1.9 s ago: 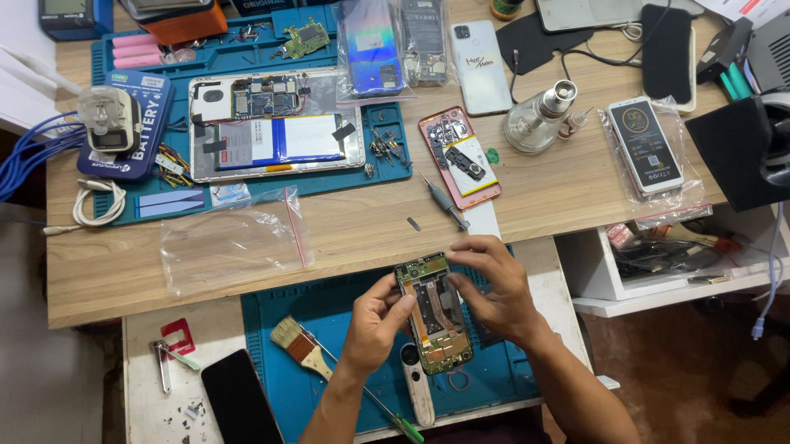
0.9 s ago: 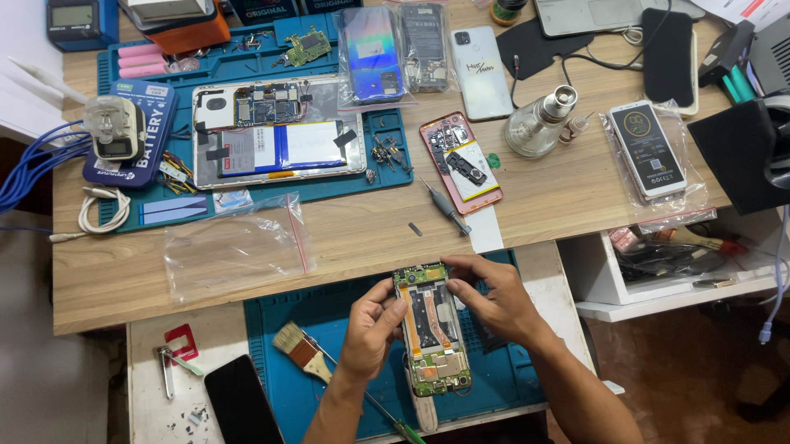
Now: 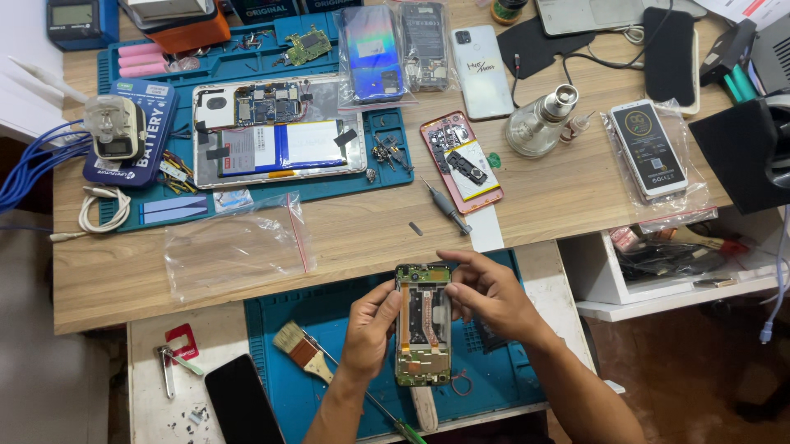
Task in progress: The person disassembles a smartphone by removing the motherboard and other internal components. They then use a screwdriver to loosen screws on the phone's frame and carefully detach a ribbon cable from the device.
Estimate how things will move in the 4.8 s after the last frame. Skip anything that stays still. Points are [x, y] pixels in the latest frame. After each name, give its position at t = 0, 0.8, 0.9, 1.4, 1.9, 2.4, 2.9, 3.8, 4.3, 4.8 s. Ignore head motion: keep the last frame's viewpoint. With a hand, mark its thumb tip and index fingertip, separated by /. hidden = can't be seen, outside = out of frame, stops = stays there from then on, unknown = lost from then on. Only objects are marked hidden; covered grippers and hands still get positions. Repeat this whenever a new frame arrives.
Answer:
opened phone frame with orange ribbon cables: [423, 324] [413, 261] [410, 263] [387, 275] [415, 307] [417, 314] [426, 323] [429, 324] stops
green phone motherboard: [423, 366] [373, 271] [370, 263] [353, 255] [405, 266] [412, 271] [423, 279] [431, 281] [430, 282] [436, 285]
left hand: [398, 295]/[417, 277] [371, 298]/[372, 259] [370, 297]/[371, 259] [370, 288]/[365, 257] [404, 297]/[400, 260] [411, 300]/[405, 263] [423, 306]/[420, 270] [425, 307]/[422, 270] [426, 308]/[423, 269] [432, 312]/[428, 271]
right hand: [448, 288]/[436, 254] [453, 272]/[466, 224] [442, 287]/[457, 222] [423, 311]/[429, 271] [436, 290]/[425, 274] [435, 289]/[430, 280] [431, 293]/[431, 271] [431, 298]/[438, 262] [433, 296]/[439, 271] [436, 300]/[435, 266]

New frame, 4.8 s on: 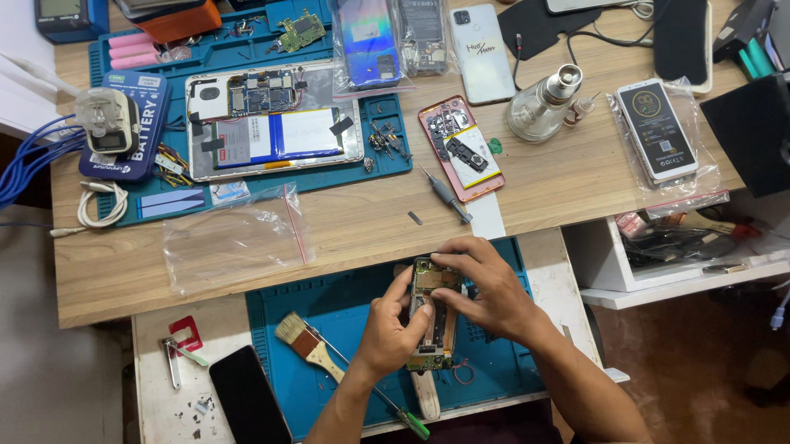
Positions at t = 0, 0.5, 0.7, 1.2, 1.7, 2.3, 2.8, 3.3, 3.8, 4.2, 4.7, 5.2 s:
opened phone frame with orange ribbon cables: [434, 316] [438, 317] [440, 320] [438, 319] [438, 320] [440, 320] [441, 322] [439, 318] [437, 318] [434, 315] [415, 314] [420, 320]
green phone motherboard: [436, 276] [434, 282] [437, 284] [435, 281] [437, 281] [437, 283] [438, 285] [441, 279] [439, 276] [435, 273] [412, 269] [421, 275]
tiny camera module: hidden hidden hidden hidden hidden hidden hidden [466, 258] [461, 259] [462, 251] [397, 238] [426, 228]
left hand: [431, 303]/[428, 262] [435, 306]/[431, 263] [437, 309]/[435, 266] [436, 307]/[434, 265] [438, 308]/[432, 263] [439, 309]/[433, 263] [441, 309]/[436, 263] [437, 307]/[435, 266] [434, 303]/[433, 267] [430, 300]/[428, 261] [407, 297]/[391, 250] [415, 300]/[402, 250]
right hand: [435, 291]/[433, 256] [444, 274]/[442, 264] [449, 270]/[450, 272] [449, 270]/[448, 272] [443, 280]/[439, 260] [440, 276]/[440, 275] [442, 272]/[444, 270] [468, 258]/[474, 254] [467, 256]/[460, 244] [467, 249]/[465, 239] [403, 231]/[391, 231] [432, 225]/[421, 217]

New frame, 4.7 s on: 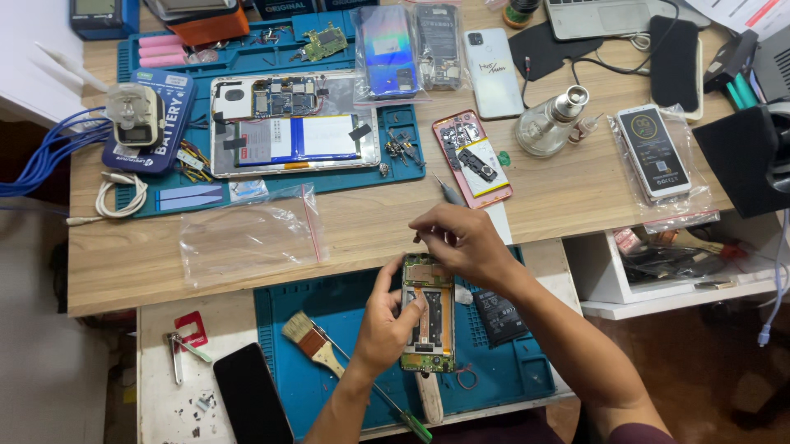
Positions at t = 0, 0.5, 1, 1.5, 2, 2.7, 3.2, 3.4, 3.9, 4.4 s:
opened phone frame with orange ribbon cables: [428, 313] [434, 319] [426, 311] [426, 308] [423, 307] [413, 303] [395, 295] [393, 295] [390, 295] [386, 292]
green phone motherboard: [427, 270] [436, 276] [426, 269] [423, 265] [425, 260] [414, 266] [390, 261] [388, 260] [382, 259] [377, 256]
tiny camera module: [417, 238] [443, 231] [434, 224] stops
small dark metal strip: [427, 223] [427, 223] [427, 223] [427, 223] [427, 223] [427, 223] hidden hidden hidden [413, 265]
left hand: [422, 296]/[406, 252] [430, 299]/[418, 251] [420, 295]/[408, 249] [419, 294]/[399, 244] [415, 291]/[394, 244] [398, 282]/[403, 280] [376, 274]/[380, 271] [373, 275]/[377, 271] [368, 273]/[374, 270] [361, 273]/[368, 270]
right hand: [422, 231]/[412, 231] [448, 228]/[439, 220] [434, 244]/[429, 238] [437, 262]/[435, 254] [442, 254]/[435, 235] [466, 229]/[458, 225] [452, 231]/[426, 217] [435, 225]/[425, 220] [421, 233]/[424, 235] [430, 261]/[424, 258]

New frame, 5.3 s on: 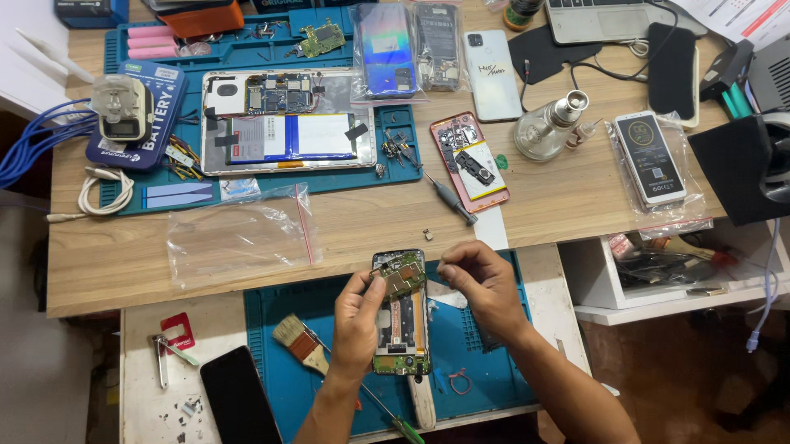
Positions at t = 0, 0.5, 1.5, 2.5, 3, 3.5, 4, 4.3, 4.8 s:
small dark metal strip: [426, 272] [436, 273] [434, 272] [435, 272] [433, 272] [434, 269] [434, 268] [434, 267] [444, 259]
left hand: [381, 281]/[391, 281] [388, 282]/[398, 288] [391, 286]/[397, 294] [388, 284]/[394, 292] [389, 285]/[395, 290] [393, 286]/[399, 294] [395, 287]/[401, 294] [394, 287]/[399, 294] [380, 283]/[388, 281]

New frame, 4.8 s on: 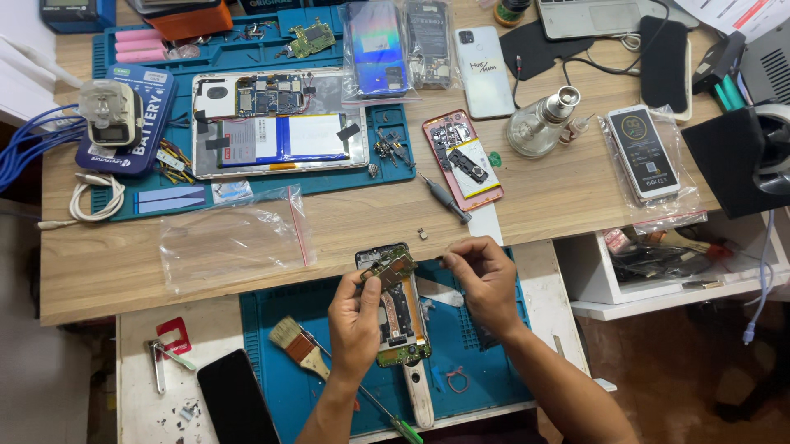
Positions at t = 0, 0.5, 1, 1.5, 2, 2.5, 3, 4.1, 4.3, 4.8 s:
opened phone frame with orange ribbon cables: [395, 306] [389, 308] [396, 310] [370, 271] [361, 233] stops
green phone motherboard: [390, 270] [386, 270] [398, 255] [437, 230] [456, 224] [436, 244] [415, 259] [392, 279] stops
small dark metal strip: [438, 258] hidden hidden hidden [431, 227] stops
left hand: [375, 283]/[383, 282] [370, 284]/[379, 279] [390, 291]/[377, 257] [365, 262]/[345, 236] [353, 225]/[338, 206] [353, 224]/[339, 207] [410, 266]/[405, 251] [381, 278]/[377, 258] stops
right hand: [449, 258]/[452, 255] [423, 254]/[417, 239] [419, 245]/[415, 247] [463, 223]/[455, 218] [483, 219]/[478, 214] [460, 237]/[454, 231] [447, 250]/[438, 244] [438, 229]/[427, 233] [423, 223]/[415, 223] [427, 207]/[414, 211]

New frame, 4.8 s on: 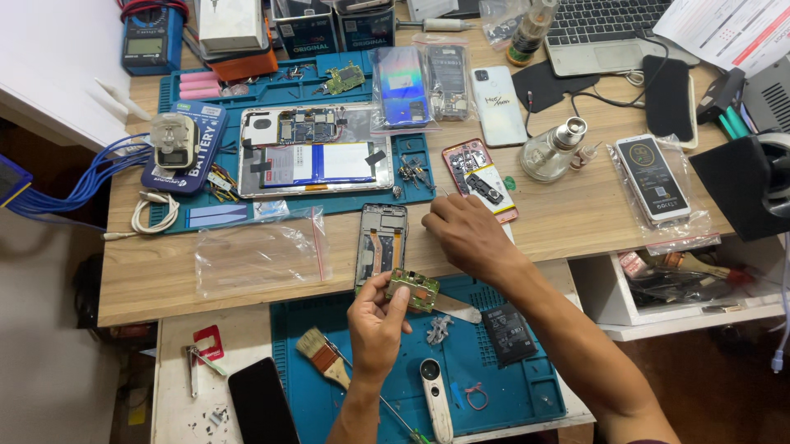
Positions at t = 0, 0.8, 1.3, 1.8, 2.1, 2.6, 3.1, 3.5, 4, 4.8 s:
green phone motherboard: [413, 290] [416, 289] [430, 295] [428, 288] [432, 287] stops
left hand: [404, 291]/[399, 275] [406, 292]/[399, 274] [423, 299]/[417, 287] [424, 298]/[414, 294] [431, 299]/[427, 280] [438, 300]/[434, 284] [426, 295]/[428, 290] stops
right hand: [449, 225]/[437, 228] [441, 280]/[437, 265] [444, 288]/[442, 274] [516, 295]/[462, 304] [521, 295]/[460, 306] [527, 319]/[454, 321] [526, 318]/[454, 320] [510, 360]/[445, 341] [495, 384]/[438, 344] [477, 401]/[431, 347]

